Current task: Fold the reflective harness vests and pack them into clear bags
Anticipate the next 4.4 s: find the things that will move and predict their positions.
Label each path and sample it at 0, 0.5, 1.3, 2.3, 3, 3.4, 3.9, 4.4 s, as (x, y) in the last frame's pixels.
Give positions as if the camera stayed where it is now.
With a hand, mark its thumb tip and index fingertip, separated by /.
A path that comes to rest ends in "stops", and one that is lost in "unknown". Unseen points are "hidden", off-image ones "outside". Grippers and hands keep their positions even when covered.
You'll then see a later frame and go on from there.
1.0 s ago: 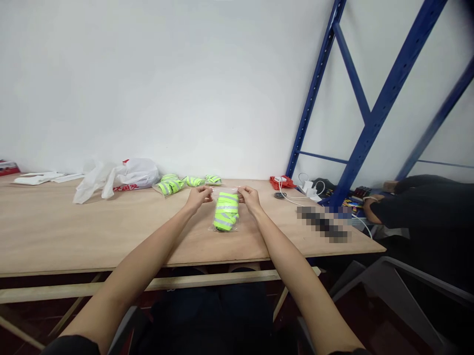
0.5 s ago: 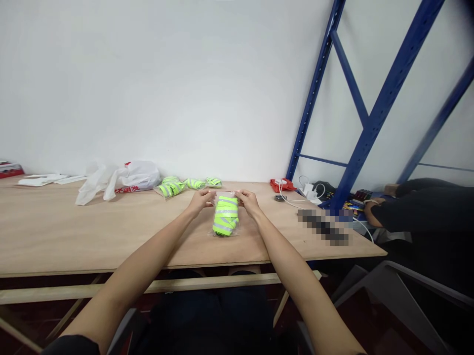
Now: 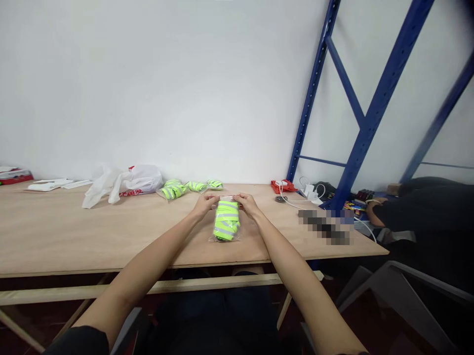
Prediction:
clear bag with folded neon reflective vest: (227, 220) (226, 223) (228, 218) (221, 194) stops
left hand: (221, 197)/(219, 201) (224, 202)/(222, 204) (210, 191)/(212, 196) (215, 209)/(214, 208) (216, 206)/(216, 204) (213, 206)/(211, 202) (209, 199)/(210, 193) (213, 203)/(220, 197)
right hand: (232, 197)/(233, 200) (228, 201)/(228, 203) (232, 203)/(234, 206) (236, 205)/(238, 209) (242, 205)/(240, 209) (242, 206)/(243, 207) (238, 202)/(249, 190) (240, 200)/(250, 190)

